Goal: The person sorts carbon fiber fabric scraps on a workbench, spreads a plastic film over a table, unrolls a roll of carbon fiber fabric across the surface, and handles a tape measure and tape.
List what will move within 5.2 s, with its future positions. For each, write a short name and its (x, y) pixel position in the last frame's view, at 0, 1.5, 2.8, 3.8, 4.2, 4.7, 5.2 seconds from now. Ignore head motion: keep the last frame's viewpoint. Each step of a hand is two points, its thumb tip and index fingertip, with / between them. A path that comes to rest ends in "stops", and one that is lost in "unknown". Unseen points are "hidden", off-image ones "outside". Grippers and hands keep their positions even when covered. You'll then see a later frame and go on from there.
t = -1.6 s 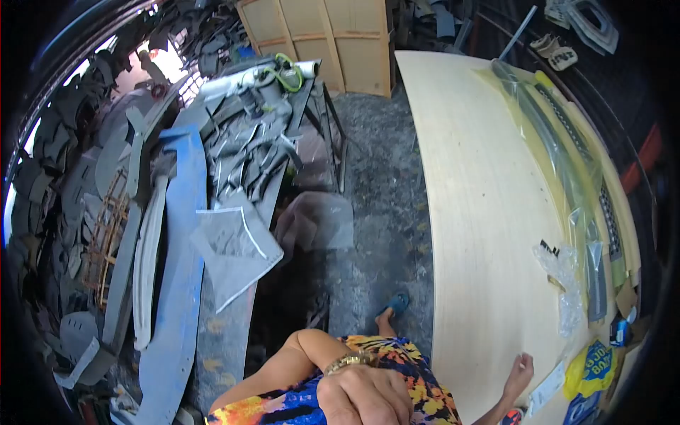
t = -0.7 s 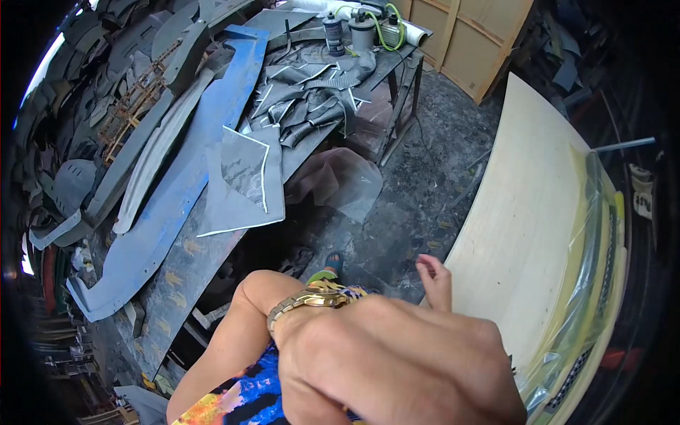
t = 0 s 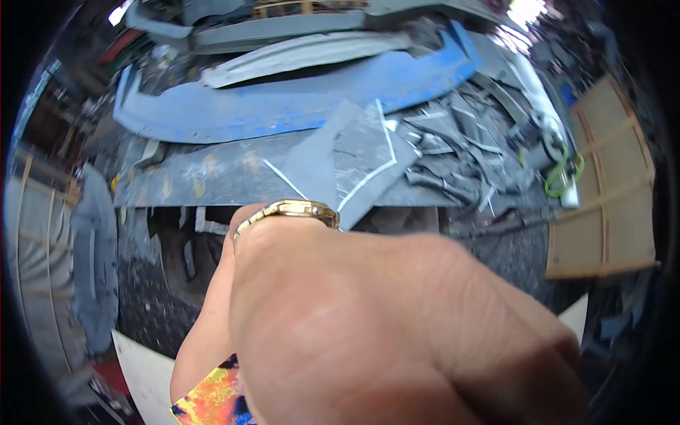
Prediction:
pile of carbon fiber scraps: (452, 154) (452, 154) (437, 142) (414, 164) (425, 156) (482, 127) (482, 127)
carbon fiber scrap with taped edge: hidden hidden (414, 143) (333, 176) (264, 193) (285, 172) (285, 172)
left hand: outside/(480, 417) (378, 191)/(371, 165) (416, 161)/(409, 163) (298, 199)/(295, 186) (237, 217)/(233, 207) (371, 222)/(384, 182) (354, 132)/(349, 143)
right hand: (418, 415)/(431, 415) (397, 190)/(400, 147) (431, 188)/(428, 178) (472, 130)/(478, 118) (392, 163)/(392, 153) (494, 143)/(499, 145) (441, 208)/(452, 183)

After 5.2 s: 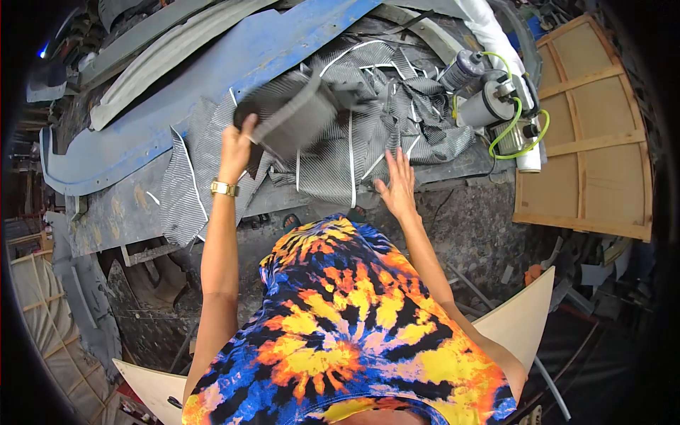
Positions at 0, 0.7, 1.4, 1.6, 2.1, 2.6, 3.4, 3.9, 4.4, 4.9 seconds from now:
carbon fiber scrap with taped edge: (289, 112) (183, 188) (192, 190) (187, 207) stops
long carbon fiber strip: hidden (354, 123) (498, 90) (491, 79) (436, 54) (531, 160) (410, 99) stops
angular carbon fiber scrap: hidden hidden (313, 112) (313, 112) (313, 112) (313, 112) (313, 112) (313, 112) (309, 110) (391, 77)
left hand: (255, 119)/(255, 130) (161, 202)/(167, 209) (180, 212)/(182, 214) (161, 217)/(145, 225) (244, 168)/(248, 164) (243, 186)/(248, 193) (245, 243)/(250, 244) (259, 224)/(260, 225) (274, 202)/(275, 202) (300, 196)/(294, 182)
right hand: (378, 181)/(390, 151) (405, 129)/(403, 114) (567, 96)/(567, 83) (563, 72)/(557, 49) (492, 39)/(486, 18) (641, 199)/(651, 185) (334, 133)/(311, 100) (330, 158)/(312, 117) (331, 133)/(323, 124) (431, 68)/(432, 70)

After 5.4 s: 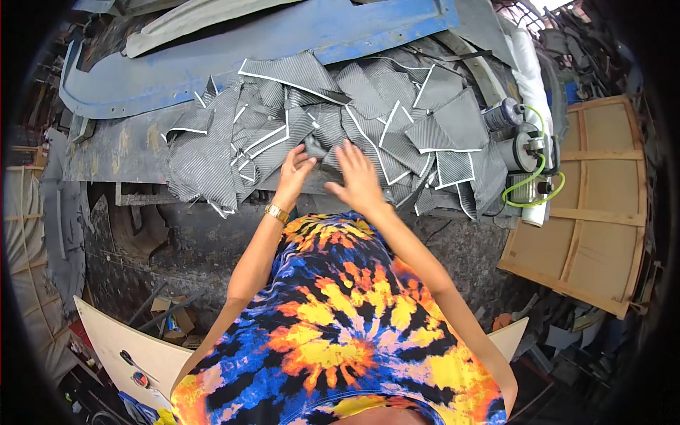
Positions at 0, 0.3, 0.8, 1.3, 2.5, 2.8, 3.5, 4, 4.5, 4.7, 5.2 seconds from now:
pile of carbon fiber scraps: (388, 133) (417, 122) (465, 120) (456, 131) (437, 129) (468, 132) (383, 132) stops
tapered carbon fiber scrap: hidden hidden hidden hidden (441, 95) (441, 95) (424, 78) (318, 87) (225, 130) (223, 134) (236, 147)
left hand: (313, 160)/(304, 146) (332, 161)/(334, 146) (306, 181)/(310, 175) (316, 178)/(321, 172) (282, 168)/(265, 150) (341, 152)/(328, 125) (396, 123)/(382, 104) (276, 103)/(288, 98) (169, 131)/(184, 120) (168, 141)/(182, 129) (170, 163)/(181, 153)
right hand: (334, 181)/(341, 148) (389, 126)/(392, 122) (504, 136)/(507, 129) (497, 165)/(499, 161) (460, 115)/(463, 113) (501, 143)/(499, 139) (421, 100)/(424, 102) (359, 138)/(375, 100) (429, 98)/(428, 93) (375, 144)/(388, 115) (403, 142)/(406, 120)

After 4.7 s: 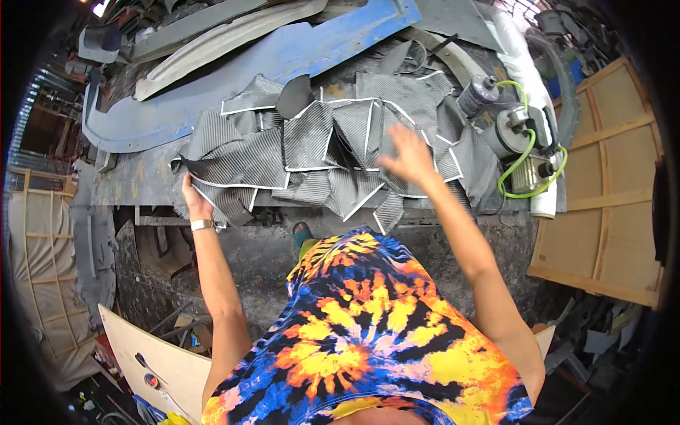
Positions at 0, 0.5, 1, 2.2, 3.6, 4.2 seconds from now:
pile of carbon fiber scraps: (377, 143) (377, 143) (417, 134) (376, 133) (426, 143) (426, 143)
wide carbon fiber sheet with taped edges: hidden hidden hidden hidden (269, 167) (317, 102)
tapered carbon fiber scrap: (239, 163) (252, 174) (247, 170) hidden hidden hidden
left hand: (190, 171)/(202, 159) (193, 191)/(204, 181) (192, 187)/(195, 181) (267, 169)/(226, 169) (261, 200)/(261, 199) (349, 153)/(349, 127)
right hand: (384, 159)/(393, 129) (414, 155)/(414, 132) (485, 84)/(487, 69) (522, 58)/(522, 45) (302, 228)/(287, 183) (327, 173)/(352, 140)

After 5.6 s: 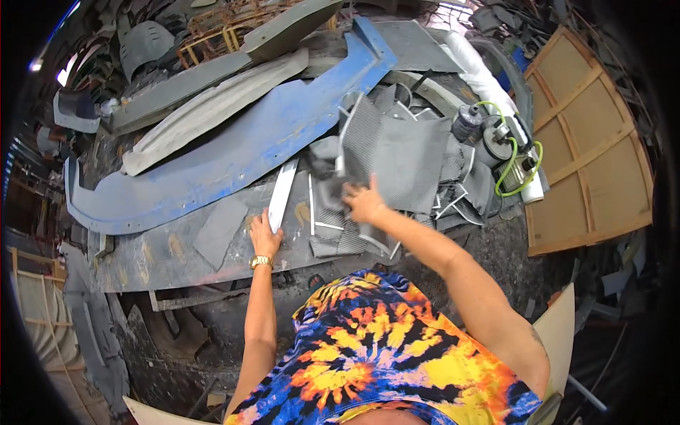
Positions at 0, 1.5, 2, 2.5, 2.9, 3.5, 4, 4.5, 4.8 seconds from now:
small flat gray fabric piece: (220, 231) (222, 237) (371, 163) (477, 189) hidden hidden hidden hidden hidden
left hand: (279, 230)/(266, 209) (214, 236)/(202, 223) (377, 164)/(368, 150) outside (459, 258)/(423, 262) (439, 354)/(451, 358) (467, 311)/(460, 309) (472, 302)/(466, 301) (458, 311)/(454, 310)
right hand: (351, 216)/(346, 197) (380, 275)/(378, 264) (414, 281)/(414, 271) (432, 285)/(433, 275) (402, 293)/(409, 286) (424, 364)/(431, 352) (412, 418)/(414, 420) outside outside

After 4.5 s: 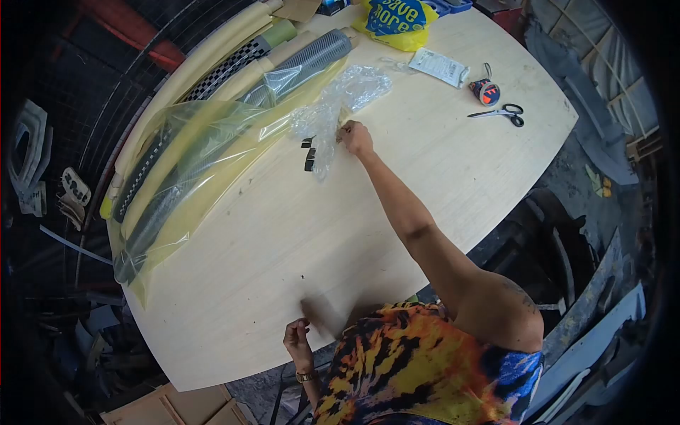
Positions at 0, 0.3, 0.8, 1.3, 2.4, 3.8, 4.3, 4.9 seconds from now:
crumpled clear plastic wrap: (340, 108) (348, 115) (362, 101) (377, 108) (456, 215) hidden hidden hidden
yellow translucent plastic film: (207, 170) (207, 170) (207, 170) (207, 170) (207, 170) (207, 170) (206, 174) (228, 182)
left hand: (300, 323)/(305, 322) (311, 313)/(314, 312) (296, 312)/(299, 310) (327, 309)/(327, 307) (405, 208)/(410, 192) (254, 159)/(248, 150) (246, 134)/(246, 131) (344, 216)/(342, 216)
right hand: (341, 132)/(346, 132) (367, 134)/(367, 136) (374, 86)/(370, 66) (358, 165)/(347, 135) (421, 227)/(422, 208) (461, 240)/(466, 223) (500, 236)/(502, 229) (303, 168)/(294, 163)

